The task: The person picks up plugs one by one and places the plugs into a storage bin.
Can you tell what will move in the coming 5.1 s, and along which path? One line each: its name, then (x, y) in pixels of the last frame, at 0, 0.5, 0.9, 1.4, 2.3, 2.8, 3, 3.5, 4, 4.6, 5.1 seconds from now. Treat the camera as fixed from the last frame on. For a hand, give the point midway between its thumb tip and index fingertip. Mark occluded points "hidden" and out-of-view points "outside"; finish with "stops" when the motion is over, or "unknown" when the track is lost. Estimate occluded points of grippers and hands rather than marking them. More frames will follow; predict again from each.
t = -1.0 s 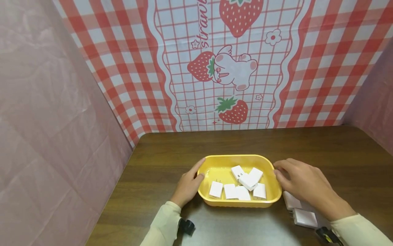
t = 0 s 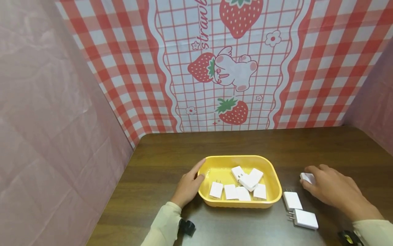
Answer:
white plug adapter: (308, 178) (307, 179) (307, 179) (306, 180) (307, 179) (301, 171) (294, 169) (279, 166) (259, 167) (238, 171) (231, 170)
right hand: (306, 176) (307, 178) (305, 176) (307, 179) (306, 178) (298, 170) (291, 168) (276, 164) (258, 166) (237, 172) (232, 171)

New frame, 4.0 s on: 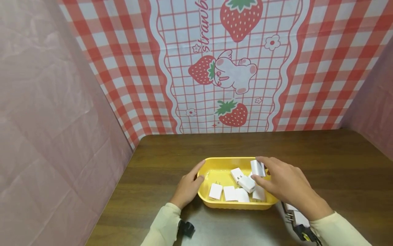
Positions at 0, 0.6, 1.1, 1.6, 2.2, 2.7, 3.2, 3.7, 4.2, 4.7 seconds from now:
white plug adapter: (258, 169) (238, 173) (231, 171) (226, 170) (220, 170) (222, 175) stops
right hand: (257, 167) (236, 173) (232, 172) (230, 173) (224, 168) (224, 167) (226, 164) (234, 165) (249, 169) (272, 174)

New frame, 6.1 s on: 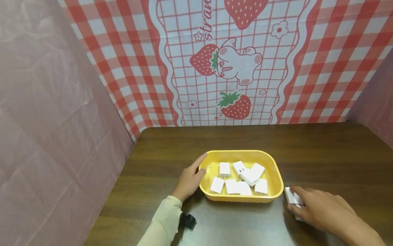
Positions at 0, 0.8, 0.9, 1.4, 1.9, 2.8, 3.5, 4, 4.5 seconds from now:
white plug adapter: (298, 216) (302, 213) (302, 213) (303, 213) (306, 213) (311, 201) (306, 191) (301, 187) (291, 186)
right hand: (290, 197) (295, 206) (296, 206) (297, 208) (303, 211) (306, 199) (301, 187) (297, 185) (286, 182)

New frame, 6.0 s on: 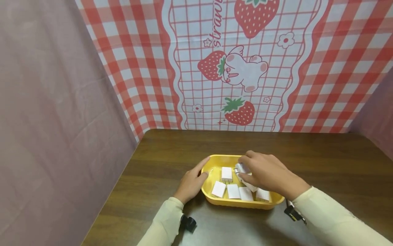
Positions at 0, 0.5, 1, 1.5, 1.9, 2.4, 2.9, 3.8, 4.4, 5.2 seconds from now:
white plug adapter: (243, 169) (234, 174) stops
right hand: (241, 171) (233, 168) (236, 168) (241, 166) (250, 167) (269, 170) (286, 180) (289, 200) (290, 202) (294, 199)

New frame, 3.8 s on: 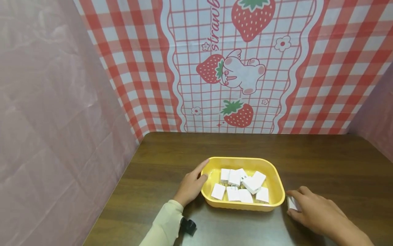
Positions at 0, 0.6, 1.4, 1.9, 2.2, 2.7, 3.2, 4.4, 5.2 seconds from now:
white plug adapter: (294, 204) (294, 205) (296, 201) (297, 200) (295, 192) (290, 181) (275, 176) (230, 171) (216, 175)
right hand: (289, 201) (289, 203) (293, 200) (296, 199) (294, 191) (288, 181) (274, 177) (231, 174) (220, 170)

